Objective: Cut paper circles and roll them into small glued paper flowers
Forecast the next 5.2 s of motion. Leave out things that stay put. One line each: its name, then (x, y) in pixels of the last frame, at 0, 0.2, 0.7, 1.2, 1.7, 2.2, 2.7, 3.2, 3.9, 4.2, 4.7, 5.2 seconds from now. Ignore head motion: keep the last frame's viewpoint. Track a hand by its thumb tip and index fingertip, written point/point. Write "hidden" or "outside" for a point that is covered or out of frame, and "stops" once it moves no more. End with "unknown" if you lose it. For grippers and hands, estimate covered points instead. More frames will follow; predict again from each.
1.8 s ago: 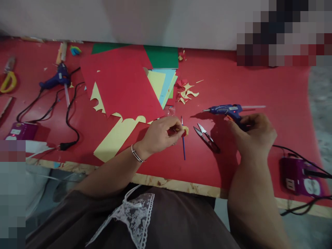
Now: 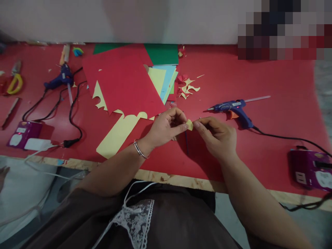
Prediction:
small yellow and red paper petal: (189, 125) (187, 127) (178, 111) (188, 121) (185, 119) (186, 119) (190, 119) (185, 117) (177, 118) (183, 121) stops
long yellow paper sheet: (117, 136) (117, 136) (117, 136) (117, 136) (117, 136) (117, 136) (117, 136) (117, 136) (117, 136) (117, 136) (117, 136) (122, 147)
left hand: (194, 125)/(183, 123) (190, 129)/(182, 122) (179, 115)/(170, 108) (189, 122)/(186, 118) (186, 113)/(181, 118) (186, 114)/(181, 116) (189, 122)/(187, 113) (185, 117)/(181, 116) (177, 117)/(171, 121) (184, 124)/(178, 124) (137, 107)/(133, 108) (128, 132)/(123, 124)
right hand: (196, 123)/(194, 127) (197, 124)/(194, 119) (193, 126)/(193, 128) (190, 126)/(191, 129) (194, 123)/(195, 127) (202, 122)/(201, 123) (195, 126)/(195, 129) (206, 120)/(205, 125) (198, 126)/(200, 118) (187, 129)/(188, 123) (192, 124)/(191, 125) (193, 123)/(192, 126)

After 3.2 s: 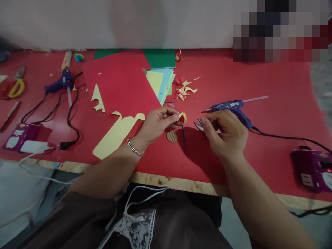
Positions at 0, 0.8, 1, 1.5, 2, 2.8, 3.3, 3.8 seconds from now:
small yellow and red paper petal: (183, 118) (174, 118) (180, 121) stops
long yellow paper sheet: (114, 138) (114, 138) (114, 138) (114, 138) (118, 149) (164, 150) (163, 146) (161, 148)
left hand: (182, 117)/(178, 117) (174, 117)/(168, 121) (181, 124)/(176, 125) (135, 108)/(130, 109) (126, 134)/(120, 125) (176, 131)/(176, 115) (174, 118)/(176, 121) (185, 130)/(186, 134)
right hand: (203, 119)/(202, 125) (196, 126)/(197, 119) (185, 129)/(186, 123) (190, 124)/(189, 126) (191, 124)/(190, 127) (187, 127)/(186, 129) (189, 128)/(189, 132) (186, 130)/(184, 132)

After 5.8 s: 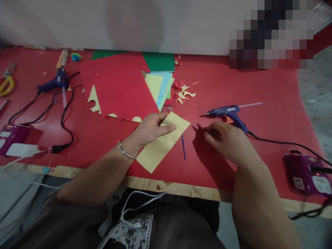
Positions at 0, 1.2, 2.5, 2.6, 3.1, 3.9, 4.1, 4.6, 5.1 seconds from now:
long yellow paper sheet: (163, 142) (162, 146) (163, 147) (162, 148) (162, 148) (162, 150) (162, 150) (158, 155) (160, 155)
black thread snips: (205, 130) (196, 129) (194, 130) stops
left hand: (181, 128)/(173, 128) (184, 129)/(177, 129) (185, 130)/(179, 132) (185, 130)/(179, 132) (186, 130)/(179, 133) (186, 132)/(180, 135) stops
right hand: (206, 134)/(208, 135) (197, 130)/(191, 134) (193, 134)/(192, 138) stops

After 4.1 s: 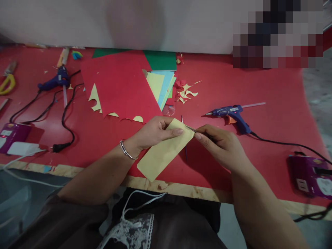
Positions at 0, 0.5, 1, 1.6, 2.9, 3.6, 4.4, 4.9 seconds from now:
long yellow paper sheet: (164, 150) (160, 155) (162, 155) (163, 156) (167, 156) stops
left hand: (190, 132)/(183, 134) (190, 134)/(185, 135) (190, 134)/(184, 135) (192, 136)/(188, 137) (193, 138)/(190, 138) (193, 139)/(191, 139) (194, 141)/(192, 141) (195, 142)/(193, 142)

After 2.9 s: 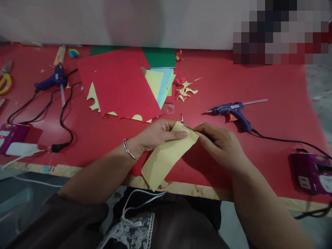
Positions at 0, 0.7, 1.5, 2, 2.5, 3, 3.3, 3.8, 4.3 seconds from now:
left hand: (194, 136)/(190, 137) (193, 138)/(191, 138) (194, 140)/(192, 139) (196, 141)/(194, 140) (195, 142)/(193, 143) (196, 142)/(193, 143) stops

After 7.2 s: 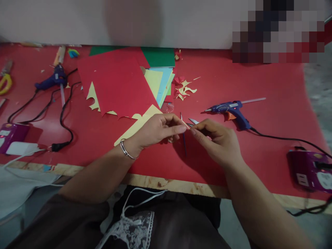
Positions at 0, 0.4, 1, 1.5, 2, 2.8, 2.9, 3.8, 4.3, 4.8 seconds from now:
thin yellow paper strip: (186, 125) (185, 124) (184, 134) (184, 132) (185, 137) (183, 131) stops
left hand: (189, 127)/(184, 130) (193, 130)/(185, 130) (186, 128)/(179, 131) (182, 124)/(178, 127) (188, 133)/(181, 133) (186, 135)/(181, 135) (185, 136)/(182, 136) (188, 140)/(184, 138) (185, 137)/(184, 137) (186, 137)/(183, 137)
right hand: (192, 130)/(194, 135) (190, 130)/(190, 134) (189, 133)/(185, 130) (189, 135)/(183, 132) (189, 135)/(187, 136) (189, 134)/(186, 135) (188, 134)/(185, 134) (188, 133)/(188, 134) stops

